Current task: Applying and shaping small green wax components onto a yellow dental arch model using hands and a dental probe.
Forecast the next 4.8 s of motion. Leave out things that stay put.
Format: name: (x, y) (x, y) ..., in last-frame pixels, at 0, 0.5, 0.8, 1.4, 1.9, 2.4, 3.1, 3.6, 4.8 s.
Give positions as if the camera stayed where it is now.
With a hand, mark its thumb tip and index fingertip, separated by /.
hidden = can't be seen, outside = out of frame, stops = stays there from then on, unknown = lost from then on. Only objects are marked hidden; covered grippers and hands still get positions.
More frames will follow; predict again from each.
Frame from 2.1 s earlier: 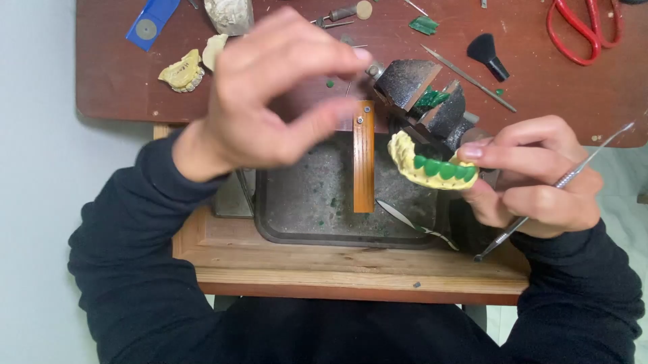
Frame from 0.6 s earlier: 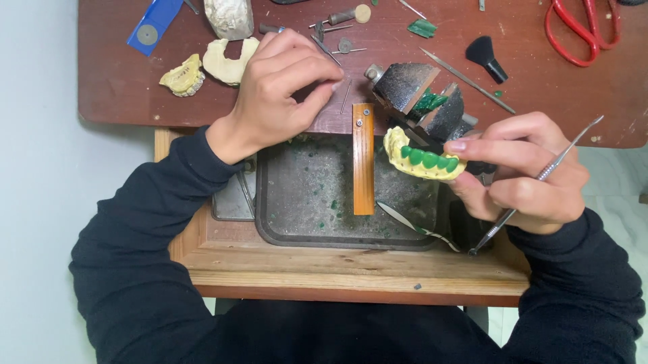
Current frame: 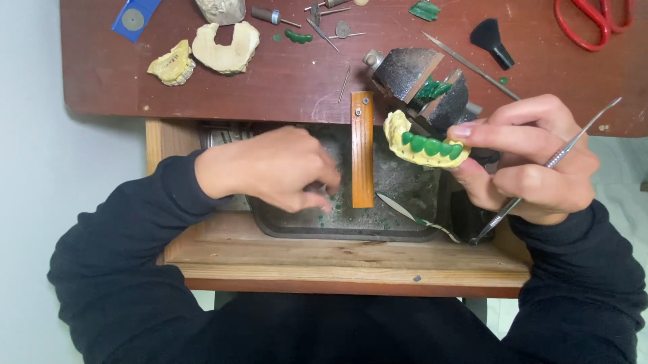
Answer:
double-ended metal dental probe: (550, 165) (519, 187) (515, 193) (516, 197) stops
left hand: (330, 213)/(320, 194) (315, 220)/(317, 217) (313, 226)/(324, 218) (324, 215)/(319, 215) (322, 220)/(322, 218) (332, 193)/(336, 190) (327, 205)/(337, 191) (342, 209)/(342, 206) (300, 238)/(296, 211)
right hand: (458, 159)/(506, 185) (449, 160)/(493, 178) (452, 164)/(497, 176) (455, 160)/(494, 176) (450, 157)/(493, 174) (460, 162)/(497, 176) (459, 158)/(498, 177) (453, 157)/(493, 176) (459, 159)/(491, 176)

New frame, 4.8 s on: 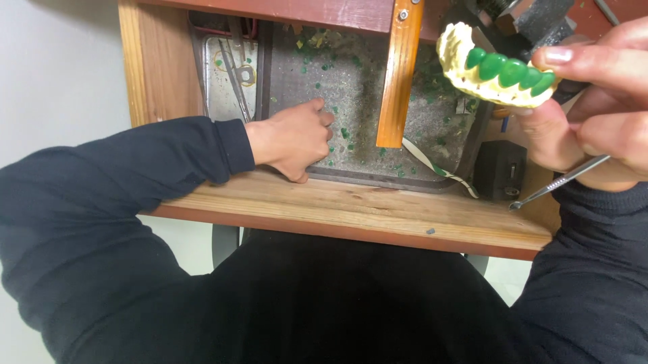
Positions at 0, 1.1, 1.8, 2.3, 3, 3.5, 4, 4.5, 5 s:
yellow dental arch model with green wax teeth: (496, 73) (490, 76) (487, 82) (479, 84) (476, 103) (495, 127) (483, 120) (491, 129) (475, 148)
double-ended metal dental probe: (601, 159) (601, 154) (637, 134) outside outside (642, 141) (644, 133) (639, 147) (646, 157)
small green wax bit: hidden hidden (395, 115) hidden hidden outside stops
green wax tooth cap: (530, 78) (521, 80) (514, 87) (500, 88) (501, 109) (530, 131) (514, 115) (490, 126) (490, 148)
left hand: (306, 181)/(304, 150) (323, 79)/(328, 74) (390, 126)/(395, 62) (402, 25)/(412, 7) outside (468, 114)/(497, 90) (465, 135)/(496, 86) (457, 117)/(493, 96) (453, 139)/(504, 108)
right hand: (530, 99)/(565, 126) (524, 99)/(575, 129) (525, 103)/(576, 133) (524, 98)/(573, 138) (524, 106)/(573, 142) (539, 124)/(579, 146) (512, 127)/(579, 149) (479, 176)/(580, 173) (511, 145)/(618, 161)

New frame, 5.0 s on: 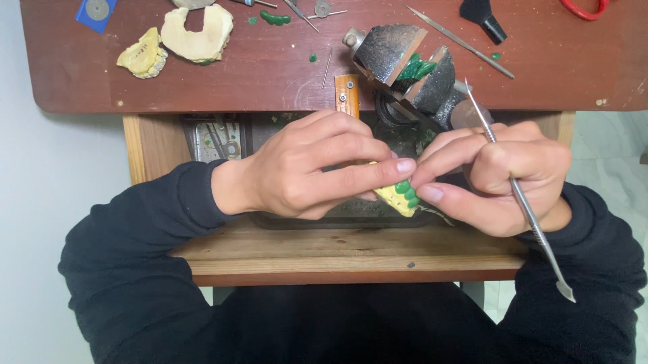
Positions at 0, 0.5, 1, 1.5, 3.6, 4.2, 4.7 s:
yellow dental arch model with green wax teeth: (398, 194) (392, 203) (388, 196) (330, 124) (284, 111) (358, 153) (369, 169)
double-ended metal dental probe: (515, 186) (508, 193) (505, 195) (549, 168) hidden (494, 146) (497, 145)
green wax tooth cap: (409, 193) (404, 204) (408, 195) (431, 157) hidden (370, 146) (384, 155)
left hand: (381, 190)/(405, 165) (376, 195)/(409, 169) (375, 179)/(405, 177) (304, 125)/(323, 108) (264, 125)/(262, 102) (335, 151)/(351, 135) (332, 159)/(356, 157)
right hand: (427, 188)/(500, 191) (418, 204)/(496, 201) (407, 208)/(495, 200) (415, 169)/(513, 190) unknown

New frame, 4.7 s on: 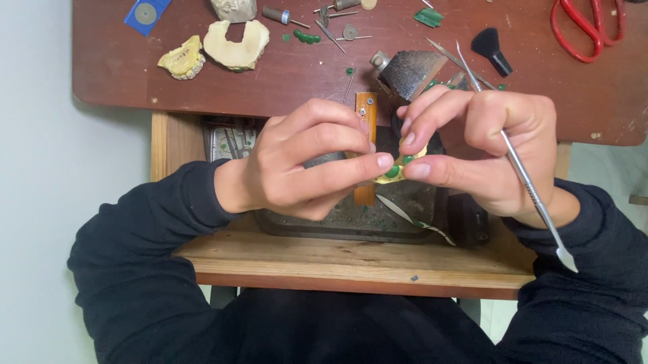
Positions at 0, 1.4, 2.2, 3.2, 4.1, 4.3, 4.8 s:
yellow dental arch model with green wax teeth: (395, 170) (391, 183) (391, 186) (390, 184) (386, 187) stops
double-ended metal dental probe: (512, 155) (528, 170) (530, 164) (517, 173) (516, 173) (523, 174) (523, 175)
green wax tooth cap: (407, 160) (405, 178) (418, 188) (403, 179) (400, 192) (403, 187) (399, 194)
left hand: (363, 159)/(387, 157) (366, 172)/(393, 157) (367, 181)/(392, 164) (357, 171)/(386, 160) (371, 175)/(396, 159) (365, 168)/(394, 159) (366, 175)/(392, 164)
right hand: (408, 167)/(499, 157) (413, 177)/(521, 165) (421, 200)/(518, 178) (409, 187)/(507, 172) (407, 191)/(501, 160) (412, 188)/(502, 160) (412, 191)/(503, 167)

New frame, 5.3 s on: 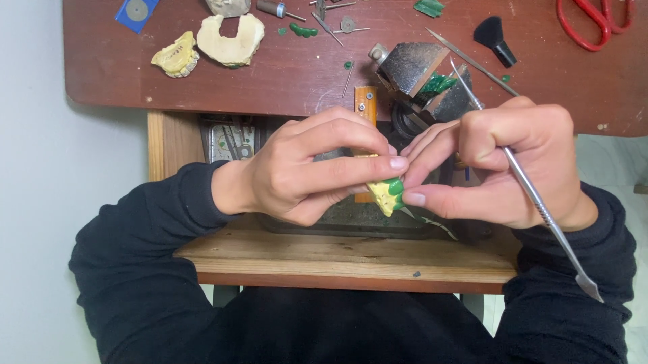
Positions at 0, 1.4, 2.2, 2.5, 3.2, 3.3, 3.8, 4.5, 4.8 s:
yellow dental arch model with green wax teeth: (386, 192) (298, 91) (276, 81) (289, 89) (365, 153) (369, 157) (373, 162) (378, 173) (379, 178)
double-ended metal dental probe: (521, 177) (458, 28) (360, 30) (361, 20) (522, 131) (529, 139) (515, 140) (526, 173) (524, 177)
green wax tooth cap: (399, 198) (426, 8) hidden hidden (383, 147) (389, 150) (392, 159) (390, 174) (392, 177)
left hand: (369, 176)/(399, 166) (273, 98)/(282, 68) (245, 97)/(242, 63) (269, 107)/(238, 71) (340, 155)/(335, 143) (344, 157)/(339, 147) (348, 158)/(349, 154) (346, 173)/(344, 158) (348, 188)/(346, 163)
right hand: (407, 197)/(509, 169) (379, 35)/(391, 36) (344, 75)/(359, 18) (361, 61)/(358, 19) (396, 143)/(496, 126) (401, 147)/(500, 137) (397, 159)/(496, 142) (380, 202)/(474, 207) (380, 204)/(470, 208)

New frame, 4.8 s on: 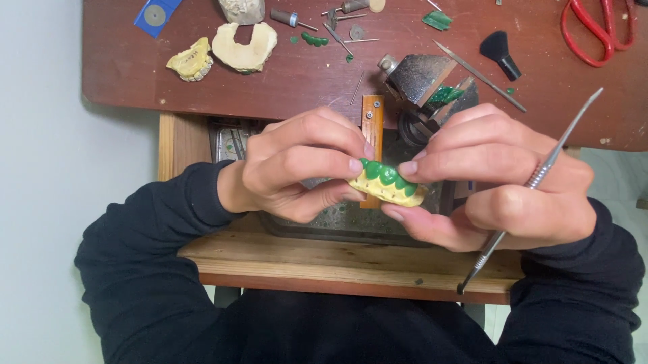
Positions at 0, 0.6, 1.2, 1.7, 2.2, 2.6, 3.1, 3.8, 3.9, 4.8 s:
yellow dental arch model with green wax teeth: (388, 183) (398, 180) (391, 190) (377, 202) (374, 205) (365, 201) (363, 203) (365, 205) (363, 202) (365, 192)
double-ended metal dental probe: (530, 186) (521, 173) (518, 186) (516, 188) (515, 202) (501, 205) (491, 214) (489, 204) (496, 203) (497, 187)
green wax tooth cap: (400, 182) (397, 171) (385, 190) (395, 200) (391, 212) (379, 216) (378, 220) (385, 223) (384, 220) (381, 211)
left hand: (357, 192)/(356, 168) (366, 198)/(368, 163) (351, 189)/(379, 198) (358, 209)/(341, 206) (349, 198)/(358, 185) (351, 186)/(365, 179) (355, 187)/(372, 179) (350, 197)/(369, 188) (352, 194)/(366, 187) (346, 182)/(358, 180)
right hand: (388, 208)/(476, 214) (392, 212)/(493, 196) (388, 220)/(480, 214) (392, 228)/(478, 217) (408, 229)/(488, 228) (393, 233)/(478, 230) (381, 233)/(470, 237) (396, 227)/(478, 214) (393, 222)/(479, 202) (393, 220)/(489, 182)

